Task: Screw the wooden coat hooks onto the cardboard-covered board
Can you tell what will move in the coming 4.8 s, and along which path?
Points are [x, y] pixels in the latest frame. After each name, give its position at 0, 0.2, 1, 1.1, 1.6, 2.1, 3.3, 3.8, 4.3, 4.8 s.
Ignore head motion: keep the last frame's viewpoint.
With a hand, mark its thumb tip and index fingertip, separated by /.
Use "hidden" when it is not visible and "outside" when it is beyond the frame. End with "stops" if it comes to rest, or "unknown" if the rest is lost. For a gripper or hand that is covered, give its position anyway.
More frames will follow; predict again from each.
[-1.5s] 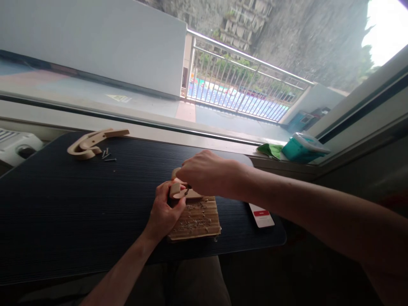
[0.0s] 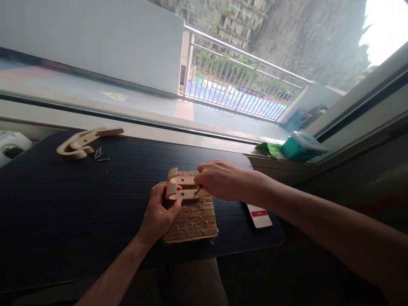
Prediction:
black-handled screwdriver: [198, 189] [199, 189] [200, 190] [201, 190] [200, 189] [205, 184] [201, 189] [201, 190] [224, 181] [224, 181]
right hand: [205, 185]/[205, 191] [205, 185]/[205, 191] [207, 186]/[209, 190] [205, 186]/[211, 189] [209, 185]/[207, 190] [206, 187]/[206, 181] [203, 183]/[207, 184] [211, 184]/[212, 190] [221, 184]/[220, 179] [217, 186]/[215, 184]

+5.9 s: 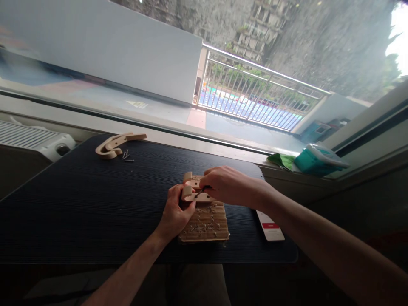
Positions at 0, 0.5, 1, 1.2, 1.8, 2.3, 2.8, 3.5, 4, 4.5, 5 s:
black-handled screwdriver: [204, 190] [202, 190] [201, 190] [200, 188] [199, 192] [212, 188] [236, 185] [232, 203] [219, 201] [237, 201] [246, 227]
wooden coat hook: [117, 143] [117, 143] [117, 143] [117, 143] [117, 143] [117, 143] [117, 143] [117, 143] [111, 140] [120, 122] [191, 211]
left hand: [193, 201]/[191, 190] [192, 200]/[190, 189] [193, 200]/[190, 188] [192, 200]/[190, 188] [192, 200]/[189, 189] [194, 201]/[189, 186] [194, 198]/[186, 187] [133, 180]/[127, 172] [117, 151]/[117, 149] [126, 129]/[125, 129] [163, 210]/[166, 203]
right hand: [209, 188]/[206, 196] [199, 195]/[201, 203] [196, 182]/[204, 183] [203, 189]/[202, 190] [198, 192]/[201, 189] [210, 182]/[214, 187] [233, 190]/[228, 188] [230, 207]/[225, 201] [216, 208]/[214, 202] [235, 209]/[228, 203] [233, 225]/[230, 213]

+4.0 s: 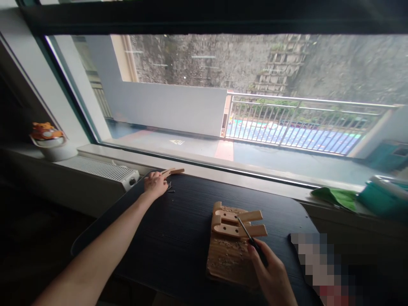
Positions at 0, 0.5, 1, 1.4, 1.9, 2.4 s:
black-handled screwdriver: [251, 240] [271, 243] [285, 278] [286, 293] [283, 266] [279, 256]
wooden coat hook: [163, 174] [172, 162] [229, 246] [239, 263] [240, 249] [240, 243]
left hand: [166, 183]/[166, 182] [175, 167]/[174, 168] [200, 238]/[202, 232] [214, 244]/[216, 243] [215, 247]/[213, 233] [214, 243]/[221, 228]
right hand: [249, 247]/[246, 240] [269, 252]/[262, 244] [268, 271]/[265, 257] [265, 284]/[260, 255] [264, 251]/[262, 255] [261, 241]/[259, 247]

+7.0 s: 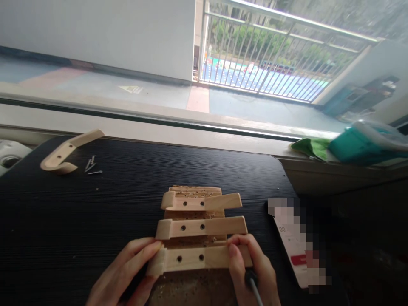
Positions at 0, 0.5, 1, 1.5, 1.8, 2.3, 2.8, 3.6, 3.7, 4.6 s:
black-handled screwdriver: [253, 285] [283, 300] outside outside outside outside outside outside outside outside
wooden coat hook: [196, 258] [196, 287] [194, 284] [194, 277] [194, 272] [196, 271] [196, 273] [193, 276] [196, 277] [196, 275]
left hand: [147, 271]/[155, 245] [150, 292]/[162, 260] [149, 297]/[162, 261] [153, 296]/[149, 259] [162, 283]/[160, 258] [165, 285]/[165, 255] [166, 288]/[165, 257] [132, 289]/[136, 252] [82, 269]/[90, 243] [90, 179]/[92, 185]
right hand: [232, 246]/[229, 247] [258, 284]/[252, 263] outside/[181, 290] outside/[183, 283] outside/[183, 281] outside/[185, 283] outside/[185, 281] outside/[184, 282] outside/[185, 279] outside/[186, 279]

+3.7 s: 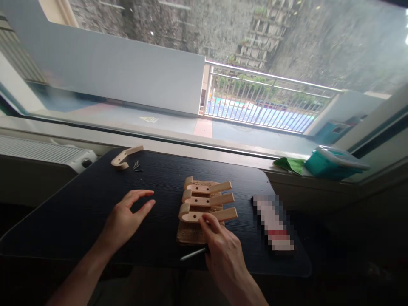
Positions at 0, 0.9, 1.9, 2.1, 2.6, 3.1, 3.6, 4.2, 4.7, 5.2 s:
black-handled screwdriver: [198, 252] [196, 252] [196, 253] [196, 252] [196, 252] [196, 252] [196, 253] [199, 260] [194, 263] [193, 264]
wooden coat hook: [204, 217] [204, 216] [211, 215] [211, 215] [212, 215] [212, 215] [212, 216] [213, 216] [212, 216] [215, 216]
left hand: [153, 199]/[152, 193] [142, 170]/[141, 174] [199, 212]/[204, 213] [199, 212]/[200, 218] [201, 214]/[203, 219] [200, 215]/[201, 221] [199, 214]/[200, 221] [204, 213]/[204, 220] [205, 212]/[205, 218] [212, 213]/[213, 219]
right hand: [214, 246]/[198, 218] [215, 249]/[198, 219] [209, 240]/[199, 219] [208, 240]/[198, 220] [208, 239]/[199, 218] [208, 239]/[200, 217] [209, 240]/[199, 218] [215, 250]/[202, 219] [210, 252]/[199, 225] [207, 249]/[199, 234]

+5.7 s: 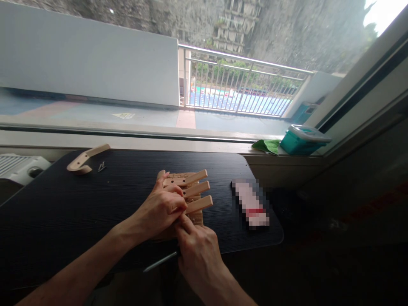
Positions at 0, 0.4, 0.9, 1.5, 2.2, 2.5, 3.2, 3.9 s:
black-handled screwdriver: [165, 259] [166, 260] [224, 230] [197, 202] [191, 203] [189, 205] [180, 192] [182, 192]
left hand: [184, 207]/[183, 216] [183, 205]/[184, 215] [185, 207]/[187, 211] [182, 207]/[194, 194] [183, 207]/[192, 197] [183, 208]/[187, 205] [182, 205]/[183, 208] [183, 205]/[184, 209]
right hand: [180, 244]/[174, 233] [182, 245]/[172, 233] [226, 233]/[217, 217] [206, 204]/[204, 207] [197, 204]/[192, 208] [194, 204]/[192, 211] [185, 195]/[174, 195] [188, 187]/[188, 196]

